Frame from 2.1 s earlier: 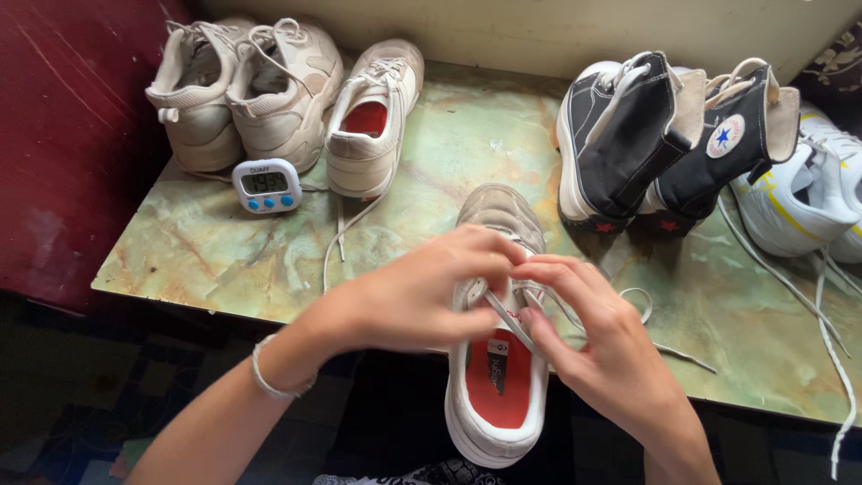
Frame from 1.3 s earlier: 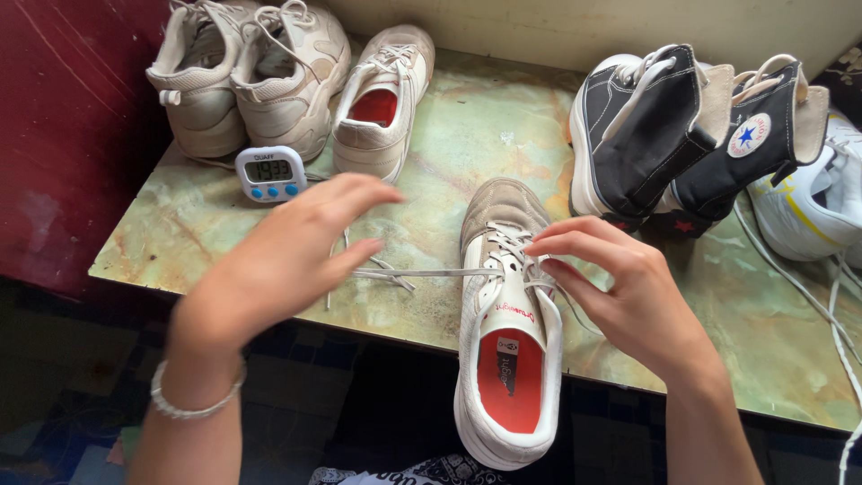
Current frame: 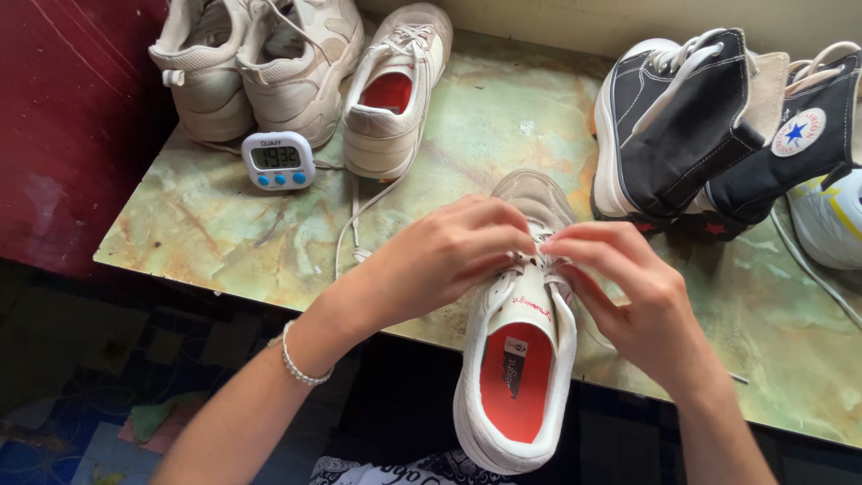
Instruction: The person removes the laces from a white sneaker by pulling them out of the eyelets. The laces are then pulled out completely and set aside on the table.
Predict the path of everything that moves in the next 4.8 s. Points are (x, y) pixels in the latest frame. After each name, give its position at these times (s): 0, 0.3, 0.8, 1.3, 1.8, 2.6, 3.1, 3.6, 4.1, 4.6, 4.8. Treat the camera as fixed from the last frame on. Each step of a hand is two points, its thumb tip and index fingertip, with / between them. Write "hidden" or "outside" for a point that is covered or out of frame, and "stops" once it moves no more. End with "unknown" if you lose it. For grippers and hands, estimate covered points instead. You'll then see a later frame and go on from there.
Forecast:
white shoelace: (533, 255) (543, 257) (544, 256) (552, 252) (544, 256) (558, 251) (544, 252) stops
left hand: (512, 270)/(525, 251) (520, 269)/(534, 254) (499, 232)/(507, 232) (516, 267)/(535, 257) (474, 227)/(485, 215) (519, 265)/(527, 254) (419, 193)/(416, 188) (500, 258)/(511, 236) (510, 260)/(518, 252) (384, 209)/(380, 204) (349, 208)/(345, 204)
right hand: (561, 277)/(553, 247) (559, 288)/(544, 264) (598, 265)/(592, 255) (571, 291)/(554, 261) (624, 269)/(625, 256) (574, 281)/(564, 265) (689, 270)/(699, 261) (610, 271)/(605, 257) (591, 275)/(591, 269) (694, 281)/(699, 278) (715, 286)/(721, 290)

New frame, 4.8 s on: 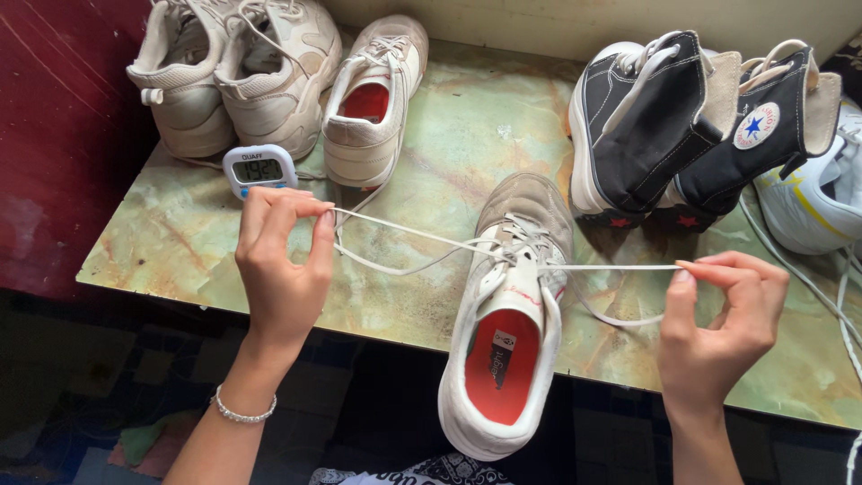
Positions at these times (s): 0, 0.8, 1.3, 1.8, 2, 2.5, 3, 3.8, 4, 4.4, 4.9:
white shoelace: (519, 248) (524, 246) (522, 246) (526, 244) (534, 241) (532, 244) (536, 242) (518, 239) (515, 238) (506, 238) (521, 235)
left hand: (326, 215)/(321, 211) (480, 255)/(484, 243) (465, 249)/(469, 242) (444, 242)/(452, 197) (507, 320)/(516, 253) (492, 290)/(497, 274) (517, 326)/(506, 266) (484, 334)/(488, 265) (491, 278)/(496, 240) (437, 254)/(441, 245) (500, 237)/(505, 220)
right hand: (683, 275)/(689, 278) (567, 273)/(572, 265) (642, 282)/(644, 278) (601, 287)/(603, 256) (556, 276)/(554, 253) (576, 269)/(568, 256) (609, 276)/(598, 248) (550, 324)/(559, 287) (543, 312)/(546, 265) (559, 282)/(565, 237) (552, 252)/(546, 222)

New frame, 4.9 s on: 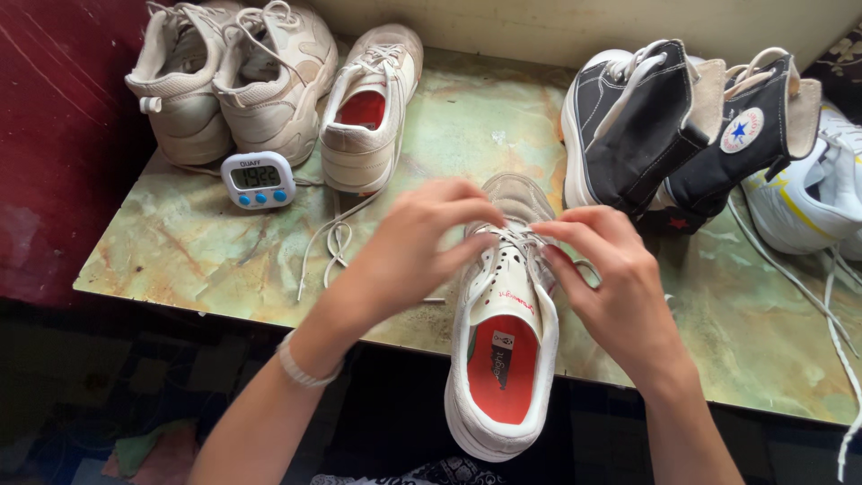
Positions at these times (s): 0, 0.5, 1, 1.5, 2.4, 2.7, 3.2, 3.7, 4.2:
left hand: (495, 242)/(500, 225) (503, 240)/(507, 236) (509, 239)/(501, 233) (490, 236)/(485, 223) (486, 229)/(486, 233) (459, 215)/(482, 216) (503, 241)/(518, 225) (480, 233)/(489, 223) (425, 204)/(437, 203)
right hand: (546, 256)/(540, 228) (525, 252)/(527, 235) (538, 248)/(539, 240) (551, 241)/(545, 228) (560, 239)/(557, 237) (592, 231)/(577, 232) (535, 251)/(525, 225) (565, 239)/(567, 233) (624, 252)/(619, 239)

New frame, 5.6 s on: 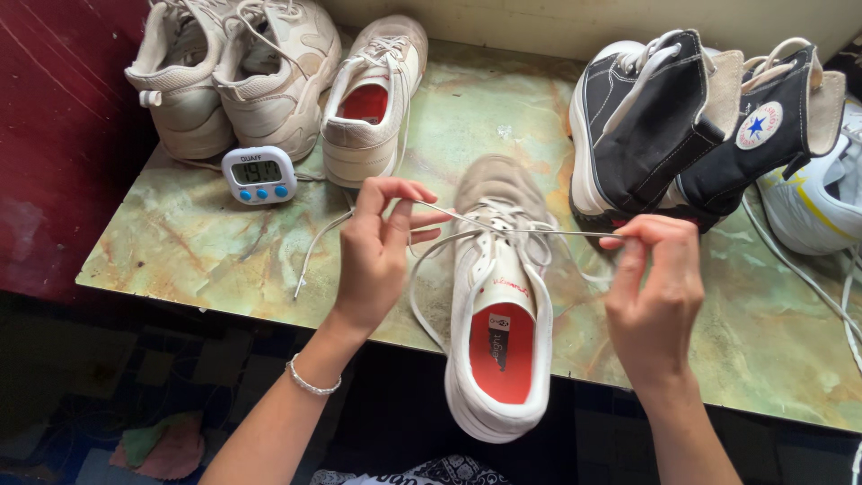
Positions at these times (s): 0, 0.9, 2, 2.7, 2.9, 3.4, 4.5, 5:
white sneaker with red insole: (500, 291) (500, 293) (489, 286) (491, 306) (487, 308) (485, 307) stops
white shoelace: (504, 226) (517, 225) (504, 222) (486, 235) (483, 235) (492, 234) (478, 235) (483, 235)
left hand: (410, 199)/(416, 196) (500, 270)/(491, 231) (448, 263)/(453, 236) (454, 302)/(460, 263) (455, 297)/(458, 262) (448, 288)/(451, 258) (445, 287)/(450, 220) (447, 285)/(464, 237)
right hand: (633, 234)/(630, 237) (547, 239)/(542, 220) (641, 249)/(642, 242) (514, 255)/(505, 237) (505, 250)/(508, 242) (568, 243)/(574, 236) (496, 248)/(496, 233) (520, 257)/(503, 235)

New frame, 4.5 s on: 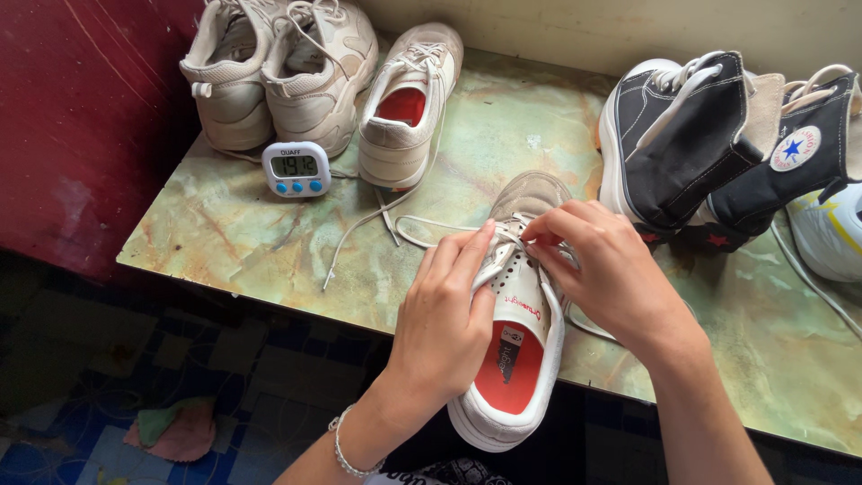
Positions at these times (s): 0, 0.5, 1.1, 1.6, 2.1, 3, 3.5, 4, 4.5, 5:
white shoelace: (515, 237) (519, 237) (527, 234) (545, 238) (545, 236) (543, 235) (563, 246) (563, 241) (534, 243) (534, 242)
left hand: (480, 286)/(488, 221) (483, 284)/(501, 238) (474, 280)/(493, 240) (523, 275)/(525, 228) (529, 236)/(523, 230) (510, 242)/(518, 213) (537, 255)/(540, 239) (525, 239)/(539, 222) (510, 248)/(506, 239) (513, 253)/(509, 239)
right hand: (531, 251)/(532, 237) (554, 261)/(539, 239) (598, 243)/(597, 232) (569, 256)/(575, 246) (562, 260)/(556, 252) (603, 246)/(597, 233) (564, 335)/(556, 275) (569, 321)/(588, 285) (562, 288)/(576, 276) (561, 284)/(564, 251)

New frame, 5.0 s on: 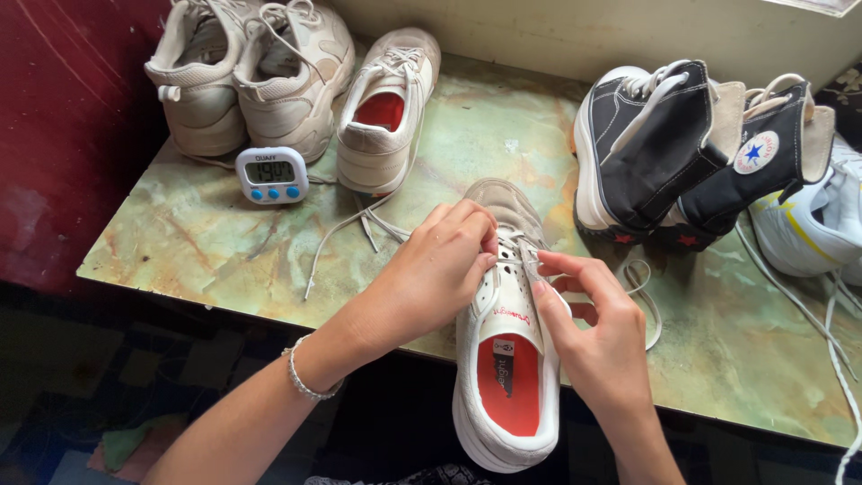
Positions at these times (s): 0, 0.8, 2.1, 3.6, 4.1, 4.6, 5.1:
white shoelace: (512, 245) (514, 249) (498, 240) (503, 229) (509, 232) stops
left hand: (491, 257)/(488, 243) (495, 259)/(488, 244) (375, 259)/(373, 257) (476, 227)/(475, 212) (489, 233)/(487, 225) (496, 237)/(497, 217) (480, 230)/(487, 221)
right hand: (538, 287)/(541, 254) (535, 266)/(543, 246) (558, 235)/(558, 216) (541, 235)/(532, 218) (539, 246)/(536, 233) (537, 248)/(520, 216) (555, 244)/(552, 224)

